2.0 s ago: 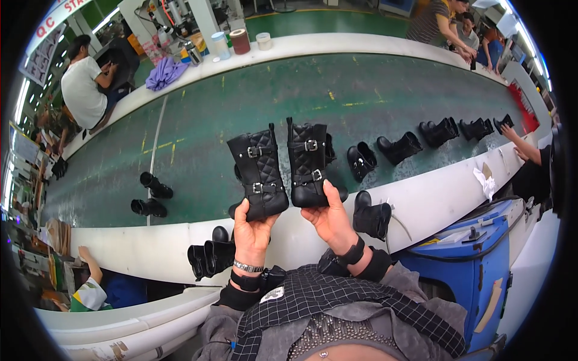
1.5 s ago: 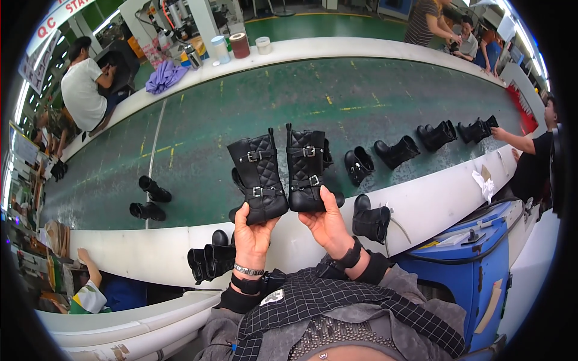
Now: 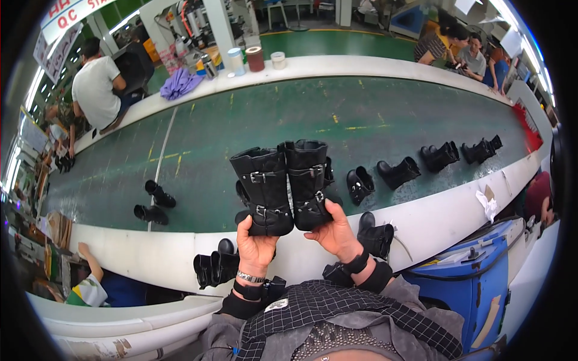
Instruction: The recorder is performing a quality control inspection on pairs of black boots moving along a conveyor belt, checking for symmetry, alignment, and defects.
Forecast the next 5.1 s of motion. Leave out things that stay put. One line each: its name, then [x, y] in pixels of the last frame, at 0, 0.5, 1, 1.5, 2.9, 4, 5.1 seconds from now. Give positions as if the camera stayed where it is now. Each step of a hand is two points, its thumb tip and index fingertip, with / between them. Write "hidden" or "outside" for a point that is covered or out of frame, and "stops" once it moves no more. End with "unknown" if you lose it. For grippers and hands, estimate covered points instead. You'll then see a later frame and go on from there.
black quilted buckle boot: [263, 191] [212, 222] [195, 215] [193, 209] [202, 209] stops
black quilted buckle boot: [308, 185] [237, 199] [216, 205] [204, 195] [215, 193] stops
black quilted buckle boot: [239, 195] [239, 195] [239, 195] [239, 195] [240, 256] [251, 249] [241, 258]
black quilted buckle boot: [329, 171] [329, 171] [329, 171] [329, 171] [313, 173] [315, 209] [288, 245]
left hand: [247, 216]/[260, 204] [210, 231]/[220, 214] [194, 237]/[202, 223] [221, 231]/[228, 223] [230, 228]/[264, 219] [249, 222]/[280, 221] [248, 216]/[278, 213]
right hand: [328, 199]/[307, 203] [246, 196]/[246, 168] [187, 196]/[193, 188] [210, 214]/[209, 204] [309, 185]/[325, 173] [330, 214]/[308, 213] [306, 256]/[291, 242]

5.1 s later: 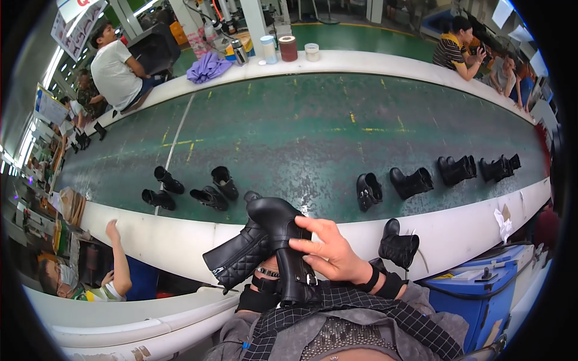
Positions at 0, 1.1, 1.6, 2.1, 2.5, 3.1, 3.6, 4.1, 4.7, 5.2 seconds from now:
black quilted buckle boot: [238, 253] [317, 244] [270, 229] [272, 236] [272, 231] [284, 190] [294, 190] stops
black quilted buckle boot: [287, 245] [348, 244] [370, 231] [372, 235] [374, 235] [361, 187] [346, 190] [346, 192] [344, 188] hidden
left hand: [252, 209]/[284, 208] [294, 220]/[302, 214] [282, 222]/[317, 228] [290, 229]/[324, 233] [287, 227]/[323, 230] [275, 218]/[286, 205] [288, 219]/[293, 209] stops
right hand: [308, 259]/[293, 242] [334, 212]/[321, 215] [346, 207]/[327, 223] [348, 210]/[330, 226] [350, 211]/[330, 223] [379, 200]/[360, 198] [363, 207]/[349, 208] stops

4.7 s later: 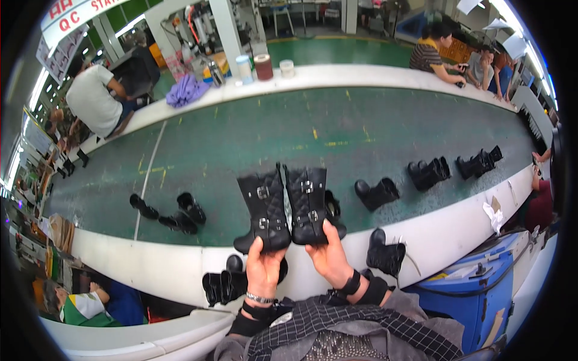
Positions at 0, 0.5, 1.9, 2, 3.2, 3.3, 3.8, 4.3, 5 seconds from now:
black quilted buckle boot: [266, 209] [266, 211] [309, 221] [309, 221] [309, 229] [308, 229] [278, 237] [249, 240] [220, 214]
black quilted buckle boot: [307, 204] hidden [332, 220] [333, 220] [333, 230] [332, 229] [314, 241] [287, 228] [231, 202]
left hand: [257, 238]/[265, 228] [258, 240]/[265, 230] [297, 243]/[317, 245] [298, 243]/[318, 246] [302, 252]/[318, 258] [302, 252]/[318, 259] [292, 245]/[321, 236] [246, 255]/[260, 230] [232, 253]/[243, 242]

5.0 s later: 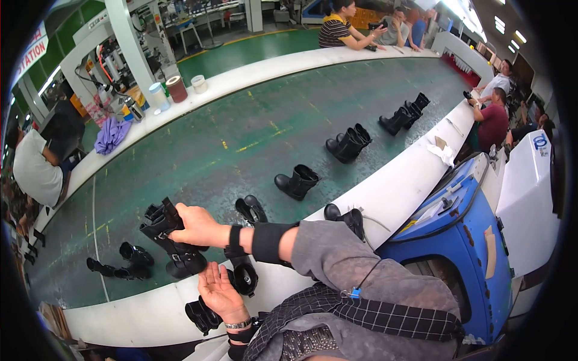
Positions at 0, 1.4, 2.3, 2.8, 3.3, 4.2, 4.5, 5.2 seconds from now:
black quilted buckle boot: [170, 245] [181, 252] stops
black quilted buckle boot: [176, 230] [189, 235] stops
black quilted buckle boot: [251, 210] [251, 210] [251, 210] [232, 221] [267, 220] [228, 295] [258, 271] [284, 268]
black quilted buckle boot: [297, 182] [297, 182] [297, 182] [297, 182] [297, 182] [284, 191] [284, 204] [296, 223]
left hand: [197, 278]/[203, 265] [205, 269]/[209, 266] [256, 250]/[260, 249] [264, 258]/[270, 255] [238, 255]/[251, 249] [223, 260]/[261, 256] [226, 257]/[242, 248] [258, 256]/[241, 246]
right hand: [173, 233]/[180, 217] [461, 260]/[436, 180] [294, 210]/[277, 206] [231, 241]/[241, 214] [271, 235]/[266, 222] [282, 196]/[286, 188] [300, 204]/[290, 206] [315, 224]/[298, 222]

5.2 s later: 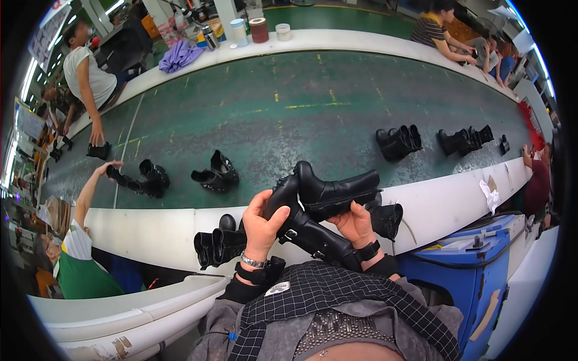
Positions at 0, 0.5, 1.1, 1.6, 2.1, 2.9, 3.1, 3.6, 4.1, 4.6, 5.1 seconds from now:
black quilted buckle boot: [307, 230] [309, 218] [318, 227] [289, 197] [439, 170] [461, 187] stops
black quilted buckle boot: [336, 192] [329, 208] [336, 211] [328, 210] [328, 210] [328, 210] [328, 210] [333, 209] [338, 212] [337, 223] [374, 208]
black quilted buckle boot: [266, 215] [266, 215] [266, 215] [266, 215] [266, 215] [266, 215] [266, 215] [280, 221] [277, 215] [308, 226] [303, 230]
left hand: [287, 208]/[275, 192] [292, 213]/[269, 191] [288, 212]/[269, 187] [264, 194]/[251, 177] [310, 212]/[312, 194] [252, 201]/[255, 196] [251, 216]/[248, 205] [276, 256]/[272, 216] [285, 227]/[284, 217] [313, 255]/[303, 214] [297, 259]/[294, 219]
right hand: [353, 201]/[338, 192] [335, 219]/[337, 209] [343, 229]/[348, 213] [339, 249]/[349, 204] [451, 177]/[446, 169] [430, 191]/[445, 172] [336, 231]/[345, 189] [345, 214]/[351, 212] [349, 216]/[347, 214] [356, 240]/[353, 233] [374, 247]/[391, 237]

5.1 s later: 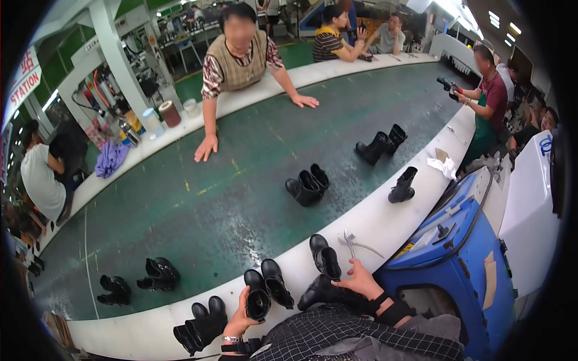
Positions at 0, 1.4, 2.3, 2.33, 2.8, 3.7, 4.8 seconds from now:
black quilted buckle boot: [256, 296] [294, 271] stops
black quilted buckle boot: [325, 258] [328, 248] [327, 240] stops
black quilted buckle boot: [303, 189] [303, 189] [296, 190] [295, 189] [324, 191] [343, 242] [345, 248]
left hand: [264, 322]/[248, 288] [276, 278]/[276, 271] [259, 276]/[262, 274] [259, 276]/[262, 273] [263, 278]/[265, 274] [268, 276]/[271, 272] [268, 285]/[269, 284]
right hand: [334, 284]/[350, 265] [345, 253]/[336, 242] [304, 203]/[307, 196] [302, 201]/[306, 196] [342, 195]/[348, 198] [360, 264]/[356, 263] [326, 204]/[323, 183]

